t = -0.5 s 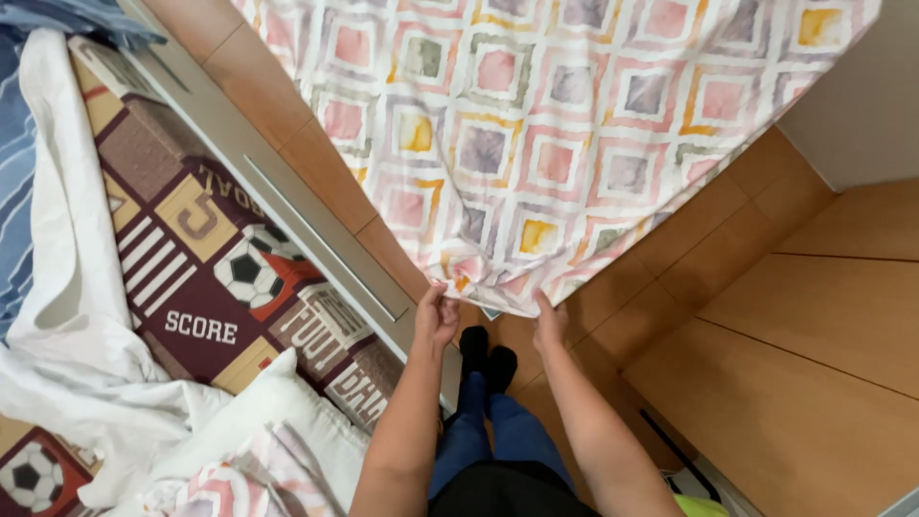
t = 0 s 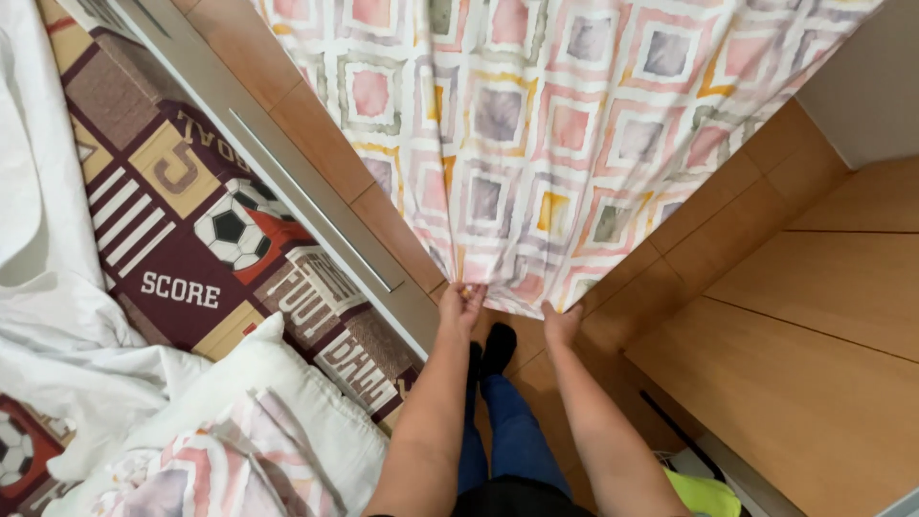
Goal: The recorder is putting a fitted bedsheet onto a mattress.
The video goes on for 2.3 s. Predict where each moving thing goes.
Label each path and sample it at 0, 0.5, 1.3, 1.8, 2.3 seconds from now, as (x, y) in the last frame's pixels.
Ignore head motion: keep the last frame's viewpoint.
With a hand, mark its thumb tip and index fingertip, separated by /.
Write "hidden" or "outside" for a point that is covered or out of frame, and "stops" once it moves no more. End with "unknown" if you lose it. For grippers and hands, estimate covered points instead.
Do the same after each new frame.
pastel square-patterned fitted sheet: (524, 79) (549, 101) (559, 76) (547, 66) (544, 56)
left hand: (464, 280)/(468, 281) (474, 289)/(480, 289) (482, 261)/(482, 264) (485, 277)/(479, 284) (499, 322)/(478, 306)
right hand: (543, 300)/(566, 295) (555, 307)/(573, 302) (553, 286)/(546, 295) (541, 299)/(542, 309) (553, 335)/(553, 347)

